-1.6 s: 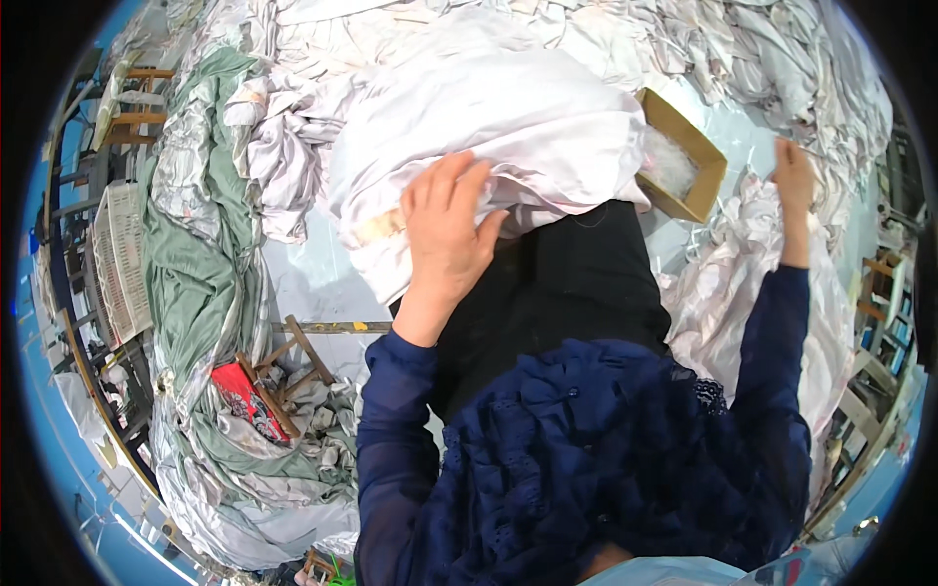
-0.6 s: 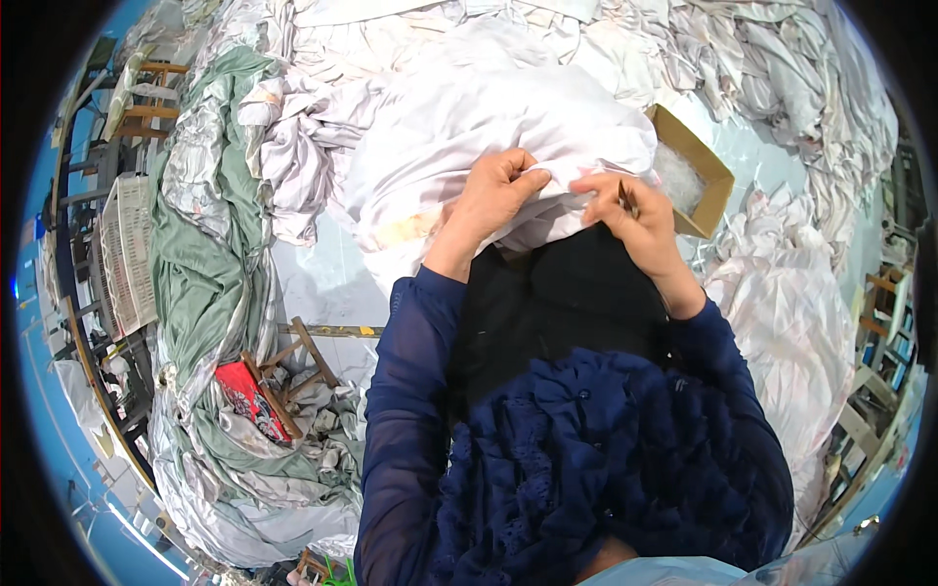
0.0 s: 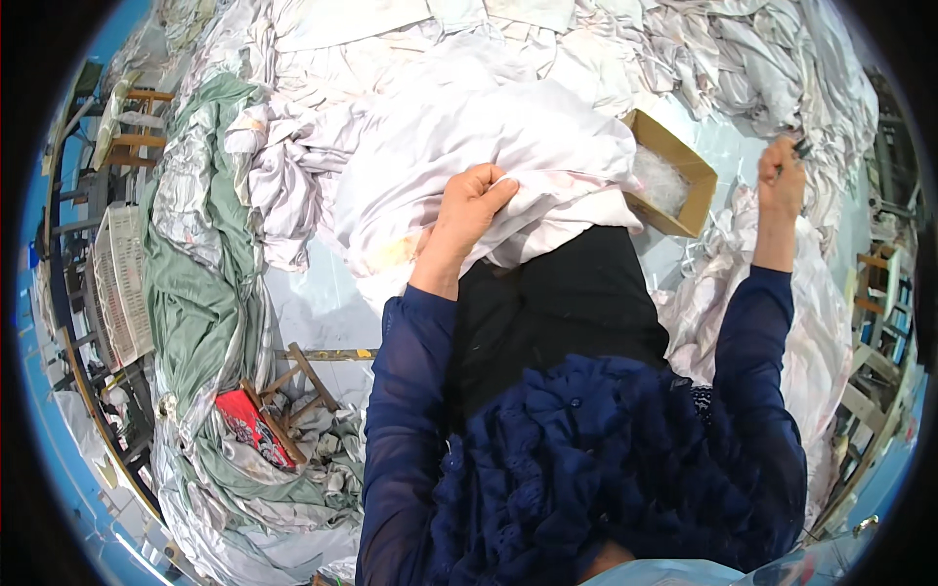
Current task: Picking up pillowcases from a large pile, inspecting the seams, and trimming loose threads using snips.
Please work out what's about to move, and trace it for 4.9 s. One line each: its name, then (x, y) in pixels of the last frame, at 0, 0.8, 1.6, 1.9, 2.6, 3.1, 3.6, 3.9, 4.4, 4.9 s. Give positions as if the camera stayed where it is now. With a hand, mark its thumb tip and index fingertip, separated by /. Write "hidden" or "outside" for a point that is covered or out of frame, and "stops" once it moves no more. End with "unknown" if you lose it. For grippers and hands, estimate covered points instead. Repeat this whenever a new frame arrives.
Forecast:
pale pink floral pillowcase: (484, 154) (525, 139) (477, 193) (459, 197) (468, 201) (442, 213) (434, 228) (433, 224) (444, 202) (455, 209)
black thread snips: (800, 148) (759, 163) (623, 224) (666, 134) (647, 179) (448, 325) (483, 291) (483, 343) (549, 206) (626, 118)
left hand: (514, 185)/(509, 196) (515, 198)/(510, 204) (498, 275)/(498, 270) (372, 313)/(368, 304) (395, 331)/(394, 315) (393, 351)/(389, 353) (411, 339)/(409, 339) (432, 328)/(429, 327) (418, 302)/(412, 301) (446, 299)/(436, 293)
right hand: (780, 139)/(781, 146) (751, 162)/(748, 150) (609, 225)/(591, 211) (642, 144)/(632, 128) (620, 174)/(622, 158) (454, 328)/(426, 312) (470, 290)/(457, 289) (472, 326)/(450, 317) (520, 223)/(519, 219) (599, 125)/(593, 130)

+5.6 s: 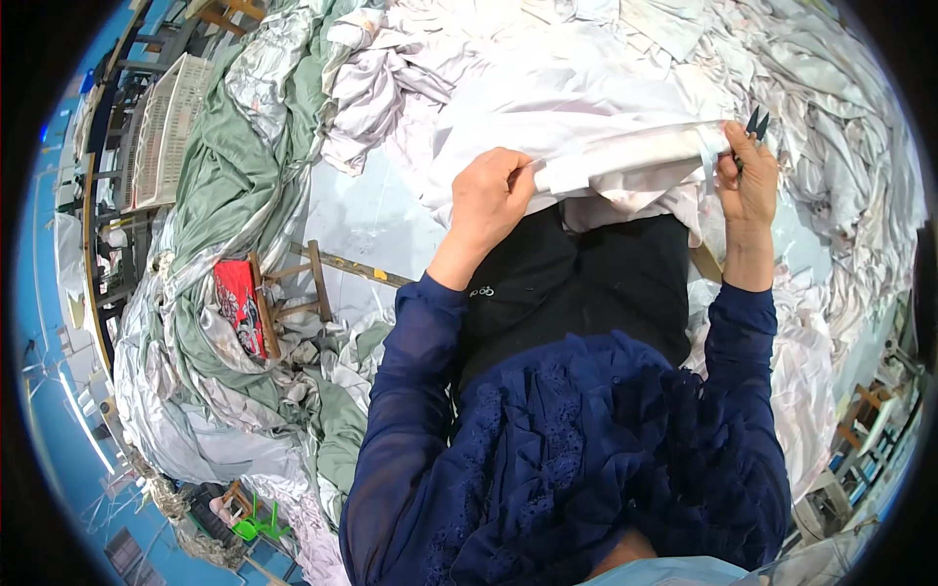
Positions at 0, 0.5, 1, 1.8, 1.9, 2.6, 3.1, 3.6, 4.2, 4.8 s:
pale pink floral pillowcase: (579, 132) (576, 142) (588, 217) (565, 160) (562, 159) (556, 147) (547, 148) (566, 155) (572, 161) (570, 162)
black thread snips: (755, 130) (866, 196) hidden hidden hidden (643, 181) (778, 262) (767, 237) (568, 219) (590, 213)
left hand: (525, 175)/(521, 167) (445, 183)/(448, 174) (323, 223)/(333, 203) (458, 173)/(466, 184) (459, 174)/(466, 184) (436, 194)/(437, 173) (401, 146)/(385, 139) (406, 206)/(398, 190) (427, 228)/(418, 216) (422, 224)/(418, 215)
right hand: (732, 125)/(725, 128) (837, 184)/(835, 175) (911, 207)/(908, 194) (689, 140)/(684, 130) (660, 147)/(654, 136) (630, 176)/(619, 154) (761, 232)/(762, 225) (758, 224)/(757, 207) (553, 225)/(554, 206) (572, 213)/(578, 208)

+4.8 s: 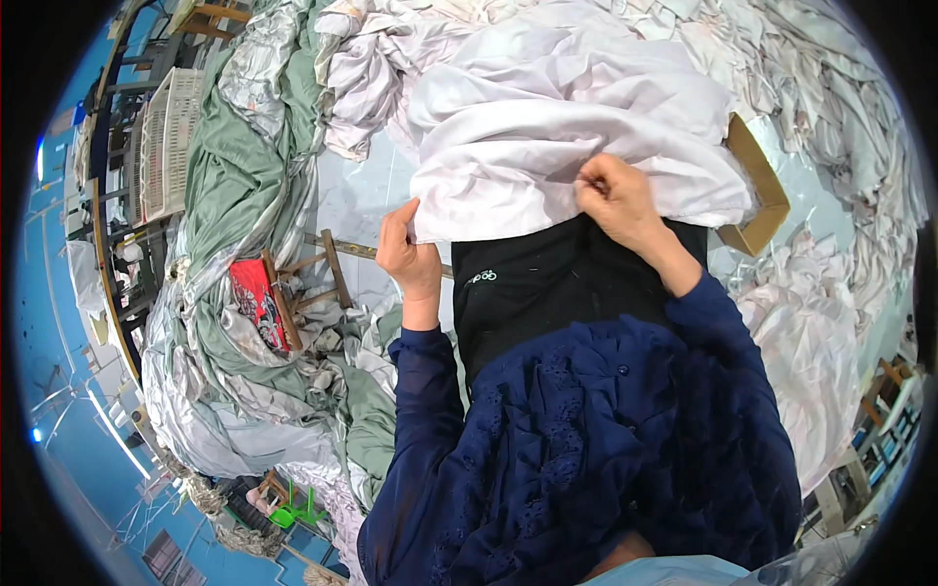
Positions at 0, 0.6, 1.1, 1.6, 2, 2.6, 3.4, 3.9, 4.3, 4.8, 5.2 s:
pale pink floral pillowcase: (572, 132) (570, 128) (556, 133) (558, 118) (541, 100) (563, 107) (574, 109) (587, 124) (576, 117) (544, 122) (539, 125)
black thread snips: (598, 185) (557, 187) (543, 190) (524, 195) (775, 112) (833, 91) (632, 113) (781, 119) (849, 220) (644, 61) (690, 81)
left hand: (423, 209)/(417, 200) (417, 212)/(408, 202) (412, 208)/(404, 198) (443, 163)/(434, 156) (364, 88)/(349, 84) (366, 165)/(368, 158) (420, 186)/(422, 181) (421, 196)/(422, 189) (417, 203)/(416, 198) (471, 263)/(465, 251) (464, 219)/(455, 211)
right hand: (579, 186)/(585, 180) (537, 201)/(545, 190) (811, 187)/(818, 184) (516, 186)/(496, 170) (697, 72)/(702, 63) (809, 80)/(806, 77) (630, 117)/(628, 99) (755, 115)/(753, 118) (835, 210)/(851, 211) (638, 74)/(632, 64) (688, 83)/(682, 72)

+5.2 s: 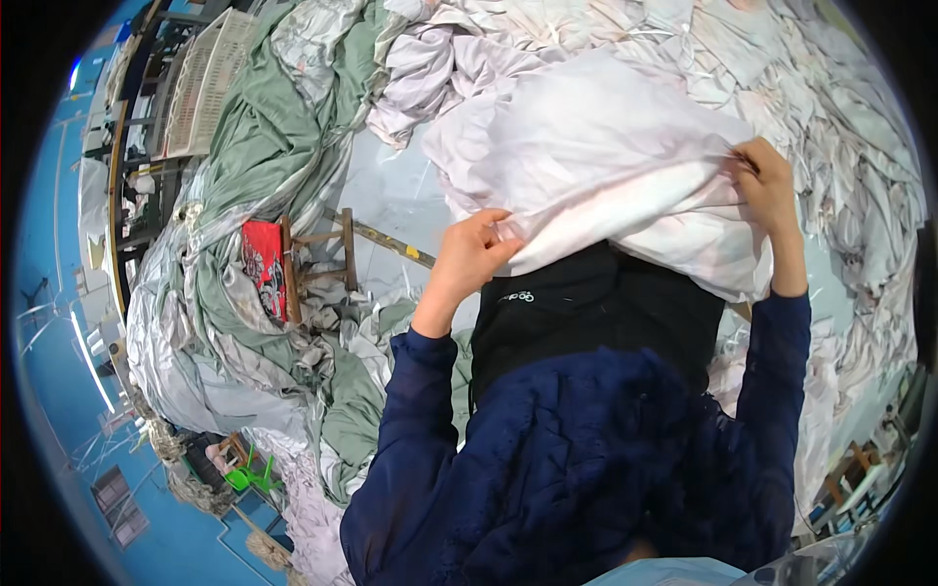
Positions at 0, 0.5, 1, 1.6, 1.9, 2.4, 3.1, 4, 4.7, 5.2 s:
pale pink floral pillowcase: (601, 168) (589, 178) (622, 164) (618, 152) (636, 152) (437, 119) (517, 209) (526, 214) (536, 178) (446, 211)
black thread snips: (744, 161) (807, 247) (849, 282) (798, 289) (768, 303) (781, 232) (599, 195) (607, 145) (465, 371) (612, 211)
left hand: (508, 241)/(499, 230) (475, 244)/(474, 236) (624, 247)/(635, 242) (701, 247)/(751, 211) (716, 194)/(725, 181) (429, 218)/(429, 188) (404, 276)/(399, 251) (465, 285)/(436, 256) (435, 183)/(465, 171) (285, 311)/(282, 291)
right hand: (742, 163)/(740, 151) (798, 225)/(799, 221) (839, 263)/(838, 260) (797, 276)/(794, 267) (765, 287)/(760, 276) (767, 217)/(767, 200) (575, 194)/(604, 186) (577, 162)/(580, 129) (472, 367)/(463, 350) (598, 207)/(594, 199)

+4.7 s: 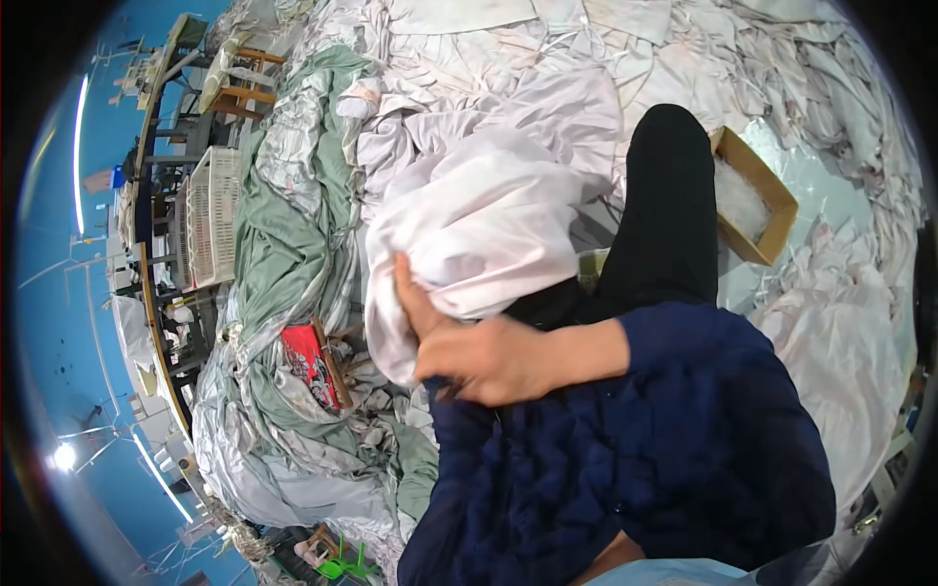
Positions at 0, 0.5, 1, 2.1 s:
pale pink floral pillowcase: (484, 220) (435, 273) (445, 295) (449, 273)
black thread snips: (447, 390) (559, 220) (574, 191) hidden
left hand: (401, 253)/(428, 236) (322, 387)/(319, 373) (344, 432)/(343, 417) (364, 397)/(362, 385)
right hand: (453, 386)/(440, 372) (545, 222)/(541, 216) (558, 202)/(557, 197) (501, 200)/(507, 188)

